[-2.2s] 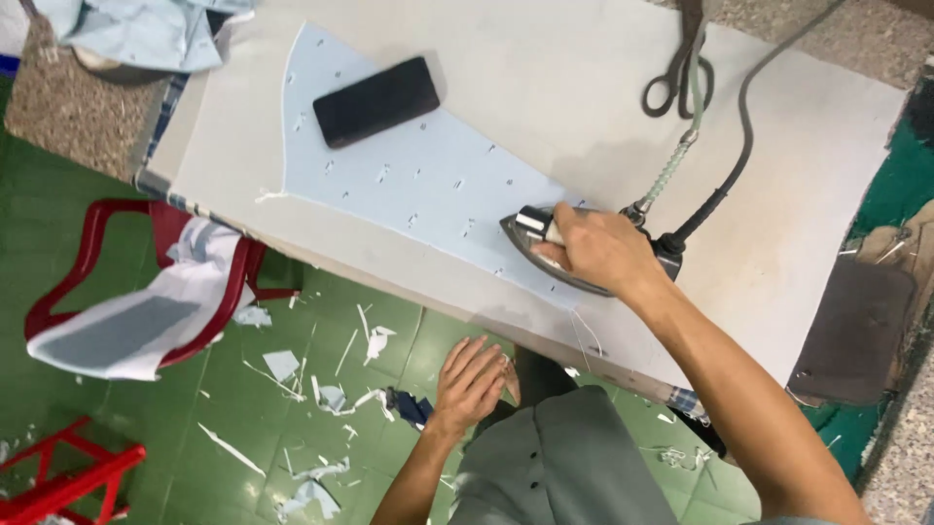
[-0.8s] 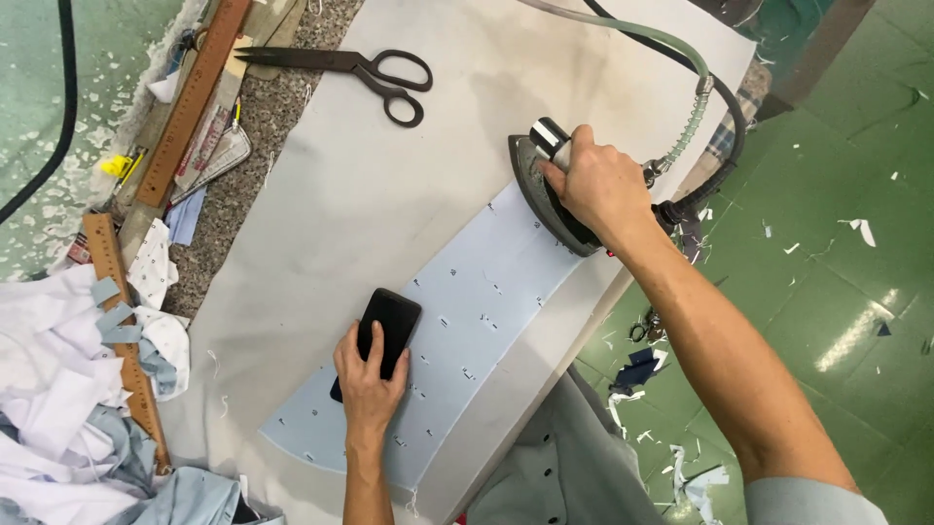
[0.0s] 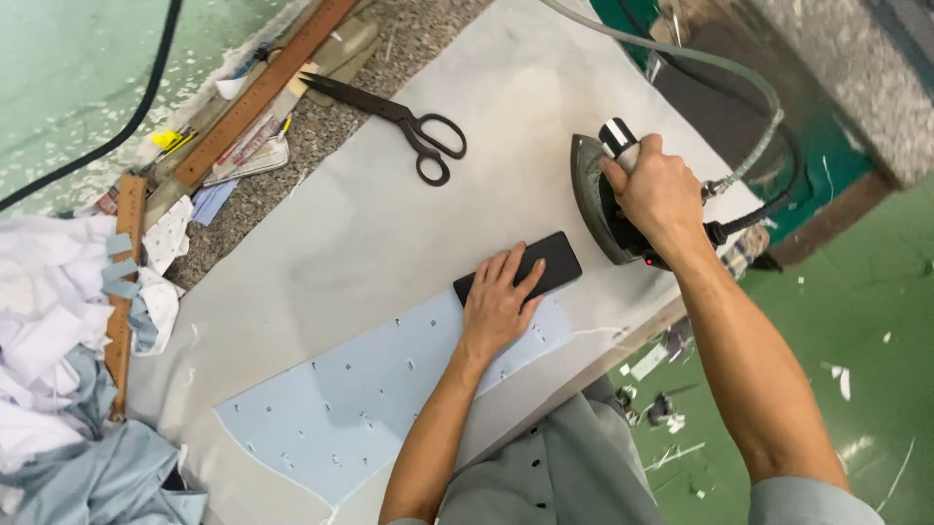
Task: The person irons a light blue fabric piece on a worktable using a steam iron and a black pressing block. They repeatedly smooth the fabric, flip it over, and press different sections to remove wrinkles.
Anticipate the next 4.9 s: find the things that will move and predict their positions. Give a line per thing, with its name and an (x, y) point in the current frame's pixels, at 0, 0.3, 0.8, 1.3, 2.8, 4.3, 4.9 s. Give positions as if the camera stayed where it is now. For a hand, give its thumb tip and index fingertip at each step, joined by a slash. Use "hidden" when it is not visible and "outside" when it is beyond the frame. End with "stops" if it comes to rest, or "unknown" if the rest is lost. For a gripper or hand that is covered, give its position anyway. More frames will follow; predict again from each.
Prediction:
steam iron: (628, 207) (632, 175) (631, 185) (510, 307) (631, 319) (512, 272) (275, 467)
black pressing block: (520, 271) (531, 266) (466, 296) (335, 441) (453, 379) (573, 313) (573, 313)
left hand: (542, 295)/(544, 264) (556, 289)/(559, 254) (495, 311)/(487, 278) (343, 445)/(328, 430) (485, 390)/(470, 364) (321, 438)/(286, 423) (239, 435)/(233, 404)
right hand: (605, 165)/(645, 159) (629, 189)/(651, 140) (662, 211)/(655, 146) (484, 347)/(495, 306) (605, 334)/(617, 304) (485, 270)/(498, 219) (240, 482)/(267, 446)

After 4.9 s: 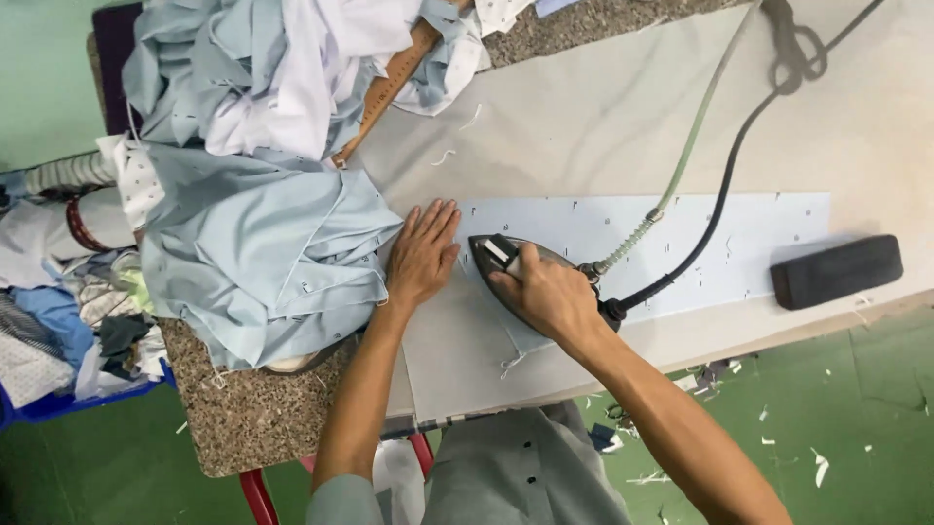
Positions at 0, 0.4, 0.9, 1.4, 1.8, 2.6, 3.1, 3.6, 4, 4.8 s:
steam iron: (537, 281) (523, 306) (543, 355) (693, 386) (799, 357) (706, 347) (704, 348) (707, 346) (704, 347) (787, 395)
light blue patterned fabric piece: (642, 255) (642, 255) (642, 255) (642, 255) (642, 255) (642, 255) (642, 255) (637, 253) (643, 261) (613, 259)
left hand: (460, 244)/(462, 212) (461, 243)/(470, 216) (470, 245)/(468, 219) (469, 246)/(471, 223) (522, 387)/(504, 374) (510, 376)/(502, 387) (521, 361)/(512, 362) (521, 357)/(515, 361) (540, 244)/(538, 238) (584, 232)/(577, 230)
right hand: (496, 280)/(524, 260) (486, 305)/(514, 287) (506, 367)/(528, 341) (666, 407)/(673, 369) (784, 371)/(777, 323) (684, 379)/(681, 342) (683, 378)/(678, 341) (684, 376)/(678, 341) (679, 380)/(674, 343) (758, 409)/(768, 374)

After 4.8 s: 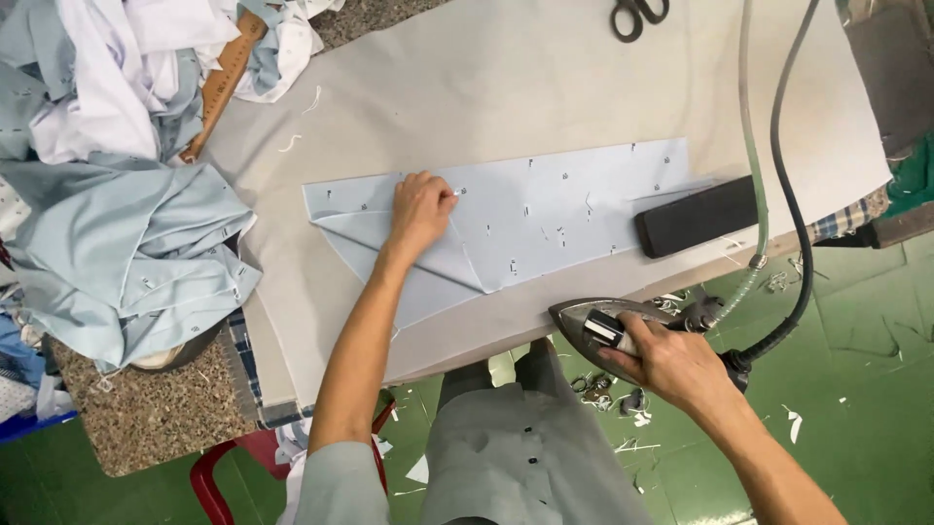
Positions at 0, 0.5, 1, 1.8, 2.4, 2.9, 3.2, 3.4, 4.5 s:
steam iron: (636, 340) (575, 302) (531, 282) (524, 285) (498, 283) (464, 296) (406, 315) (399, 319) (423, 311)
black pressing block: (699, 216) (699, 216) (699, 216) (699, 216) (699, 216) (699, 216) (699, 216) (699, 216) (612, 377)
left hand: (453, 201)/(446, 200) (366, 294)/(345, 279) (444, 348)/(416, 335) (443, 338)/(404, 324) (440, 338)/(403, 322) (438, 341)/(400, 326) (432, 343)/(393, 329) (436, 346)/(398, 338) (612, 403)/(603, 364)
right hand: (609, 356)/(622, 321) (550, 325)/(558, 288) (536, 312)/(509, 271) (514, 306)/(510, 265) (495, 307)/(500, 274) (444, 302)/(464, 271) (388, 323)/(411, 290) (379, 329)/(402, 297) (386, 325)/(405, 302)

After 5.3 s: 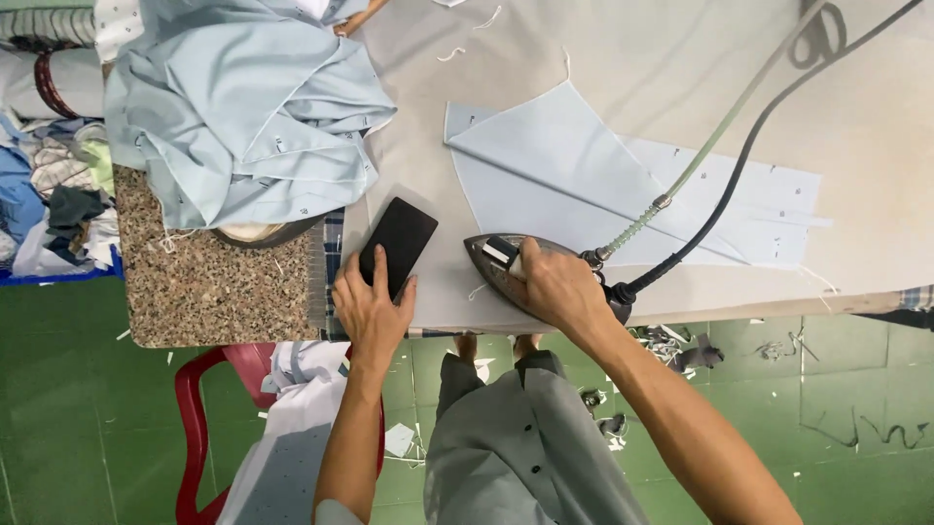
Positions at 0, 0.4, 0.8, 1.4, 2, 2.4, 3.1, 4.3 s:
steam iron: (540, 277) (544, 275) (575, 341) (628, 369) (879, 293) outside outside outside
black pressing block: (393, 248) (460, 212) (508, 267) (511, 278) (629, 190) (729, 76) (745, 72) (745, 72)
light blue patterned fabric piece: (613, 193) (613, 193) (613, 193) (613, 193) (613, 193) (613, 193) (579, 211) (622, 204)
left hand: (411, 275)/(381, 248) (457, 253)/(448, 209) (501, 293)/(525, 267) (506, 305)/(526, 277) (621, 223)/(638, 189) (713, 110)/(740, 72) (560, 95)/(553, 91) (610, 299)/(580, 262)
right hand: (514, 287)/(532, 265) (512, 287)/(531, 267) (554, 366)/(562, 336) (598, 382)/(622, 367) (891, 276)/(908, 268) outside (828, 257)/(883, 215) (765, 290)/(787, 249)

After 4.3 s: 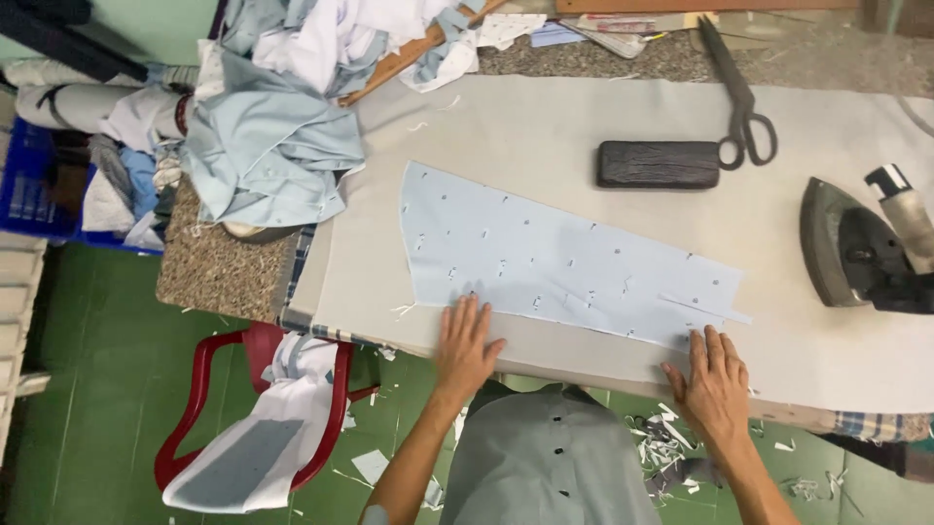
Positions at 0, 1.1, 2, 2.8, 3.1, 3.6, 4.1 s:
steam iron: (873, 251) (873, 251) (881, 248) (543, 278) (544, 280) (593, 299) (629, 322)
black pressing block: (658, 163) (658, 163) (598, 260) (438, 232) (438, 230) (438, 233) (439, 241)
light blue patterned fabric piece: (552, 262) (533, 256) stops
left hand: (507, 340)/(489, 302) (537, 281)/(515, 244) (614, 282)/(611, 249) (450, 245)/(438, 228) stops
right hand: (666, 367)/(696, 331) (797, 318)/(831, 297) (872, 213)/(889, 214) (503, 291)/(518, 258) (502, 288)/(526, 272) (553, 299)/(581, 287) (587, 313)/(622, 312)

